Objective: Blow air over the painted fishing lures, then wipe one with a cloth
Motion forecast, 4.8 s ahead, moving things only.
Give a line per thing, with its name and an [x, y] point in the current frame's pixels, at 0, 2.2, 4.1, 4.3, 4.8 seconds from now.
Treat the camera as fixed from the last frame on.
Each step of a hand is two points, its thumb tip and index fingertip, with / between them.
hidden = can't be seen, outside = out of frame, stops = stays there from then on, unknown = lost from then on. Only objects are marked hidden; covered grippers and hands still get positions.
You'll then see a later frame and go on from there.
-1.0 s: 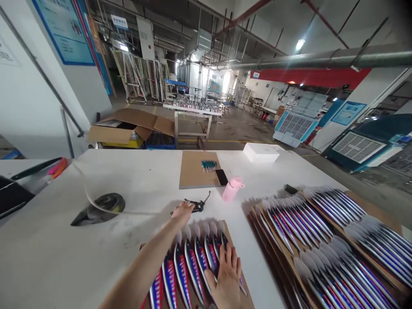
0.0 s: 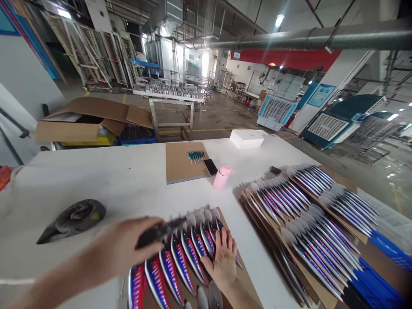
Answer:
black air blow gun with hose: [154, 233] hidden outside outside outside
right hand: [203, 254]/[216, 231] outside outside outside outside

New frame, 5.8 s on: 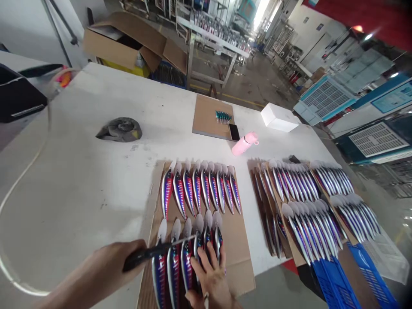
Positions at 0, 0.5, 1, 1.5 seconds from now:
black air blow gun with hose: [145, 254] [154, 264] [160, 255] [65, 273]
left hand: [145, 256]/[143, 262] [147, 264]/[146, 271] [153, 255]/[152, 260] [68, 277]/[74, 273]
right hand: [189, 296]/[188, 261] [188, 296]/[188, 261] [188, 296]/[189, 261] [147, 305]/[142, 275]

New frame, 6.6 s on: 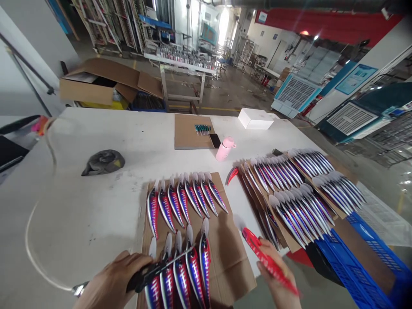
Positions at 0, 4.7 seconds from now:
black air blow gun with hose: [147, 275] [116, 293]
striped fishing lure with red belly: [267, 260] [190, 252]
left hand: [136, 276]/[154, 266] [103, 298]/[121, 289]
right hand: [258, 261]/[261, 245] [209, 256]/[223, 234]

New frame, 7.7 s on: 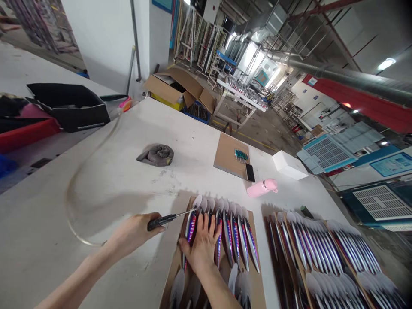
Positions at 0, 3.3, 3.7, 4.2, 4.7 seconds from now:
black air blow gun with hose: [161, 221] [101, 258] stops
left hand: [163, 225]/[160, 227] outside outside outside outside
right hand: [184, 237]/[201, 215] outside outside outside outside

